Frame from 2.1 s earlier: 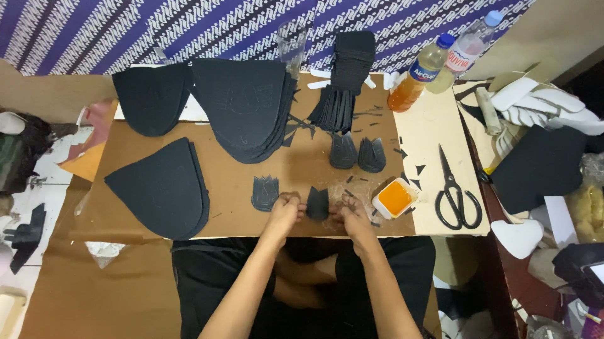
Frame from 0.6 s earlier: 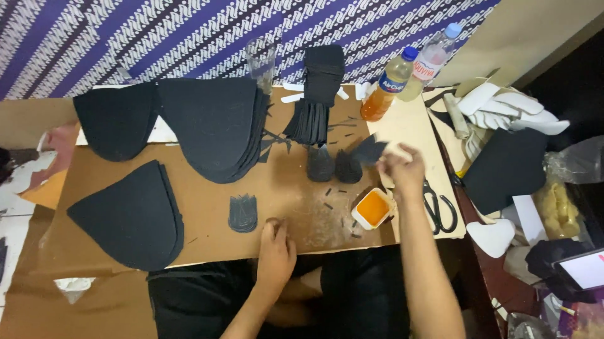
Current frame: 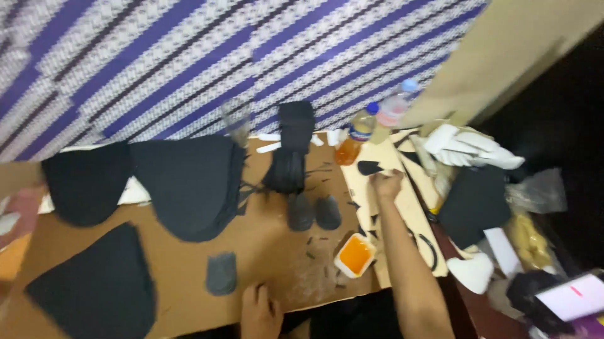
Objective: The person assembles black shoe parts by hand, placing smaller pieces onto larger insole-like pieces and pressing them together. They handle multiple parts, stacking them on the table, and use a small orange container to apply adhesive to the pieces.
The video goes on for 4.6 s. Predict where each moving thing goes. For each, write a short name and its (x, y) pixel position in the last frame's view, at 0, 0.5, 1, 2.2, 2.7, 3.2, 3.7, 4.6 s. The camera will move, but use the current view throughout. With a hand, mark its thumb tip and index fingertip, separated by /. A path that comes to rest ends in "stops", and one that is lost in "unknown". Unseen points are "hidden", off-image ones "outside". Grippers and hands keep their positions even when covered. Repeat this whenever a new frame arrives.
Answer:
small black notched shoe piece: hidden hidden hidden hidden (223, 267) (219, 274) (276, 274) (271, 277)
left hand: (270, 297)/(266, 284) (270, 306)/(268, 288) (220, 307)/(211, 297) (230, 289)/(202, 276) (232, 284)/(227, 275) (213, 282)/(216, 279) (270, 284)/(269, 284) (266, 293)/(251, 292)
right hand: (375, 173)/(391, 171) (393, 194)/(401, 174) (349, 269)/(361, 248) (388, 257)/(403, 246) (337, 269)/(353, 256) (352, 281)/(359, 280) (354, 283)/(361, 279) (353, 290)/(361, 274)

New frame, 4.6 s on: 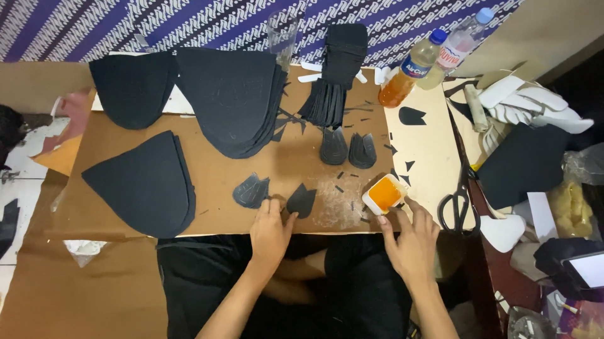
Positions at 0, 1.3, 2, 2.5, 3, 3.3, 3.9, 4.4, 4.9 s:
left hand: (295, 215)/(281, 212) (296, 217)/(292, 206) stops
right hand: (382, 221)/(390, 210) (311, 211)/(312, 193) (321, 206)/(316, 191) (319, 212)/(310, 192) (311, 234)/(300, 213) (314, 213)/(309, 192) (306, 237)/(297, 213) (313, 213)/(306, 192) (306, 215)/(296, 198)

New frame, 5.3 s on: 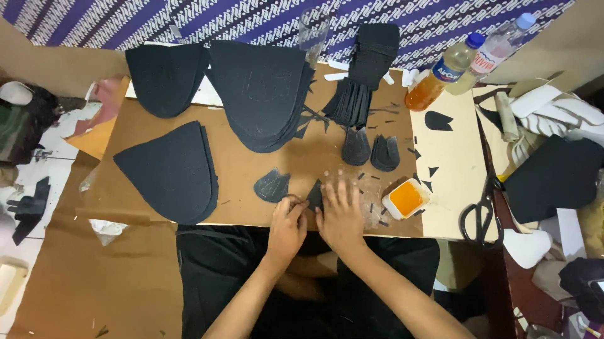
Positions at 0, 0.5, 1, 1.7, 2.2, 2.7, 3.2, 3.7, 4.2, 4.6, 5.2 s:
right hand: (317, 207)/(323, 187) (320, 205)/(315, 186) (321, 201)/(317, 184) (321, 214)/(316, 193) (326, 203)/(321, 185) (336, 207)/(334, 192) (394, 196)/(405, 189) (400, 215)/(405, 215) (322, 213)/(318, 199) (322, 205)/(319, 186) (319, 221)/(312, 206)

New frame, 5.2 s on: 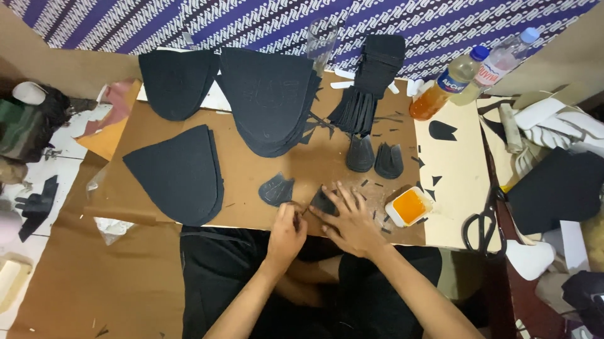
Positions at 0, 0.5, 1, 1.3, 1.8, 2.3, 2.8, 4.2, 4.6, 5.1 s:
right hand: (321, 227)/(314, 212) (325, 227)/(316, 210) (327, 230)/(320, 214) (325, 231)/(317, 215) (320, 231)/(313, 216) (328, 215)/(325, 197) (328, 218)/(327, 198) (349, 225)/(358, 213) (343, 216)/(349, 204) (337, 206)/(345, 196)

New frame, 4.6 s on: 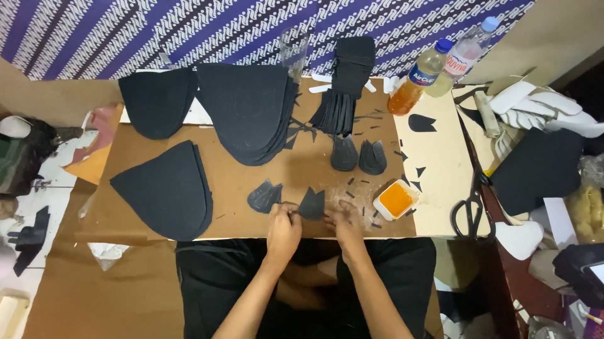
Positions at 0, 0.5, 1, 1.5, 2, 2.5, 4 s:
small black notched shoe piece: (311, 204) (311, 203) (311, 201) (313, 202) (392, 154) (435, 145) (435, 146)
left hand: (293, 216)/(296, 212) (292, 216)/(297, 210) (293, 216)/(297, 210) (293, 218)/(298, 209) (299, 219)/(297, 210) (298, 218)/(296, 210) (237, 212)/(237, 203)
right hand: (334, 214)/(339, 201) (328, 204)/(335, 194) (326, 202)/(336, 192) (324, 199)/(333, 193) (408, 166)/(417, 157) (435, 155)/(451, 153) (380, 208)/(395, 196)

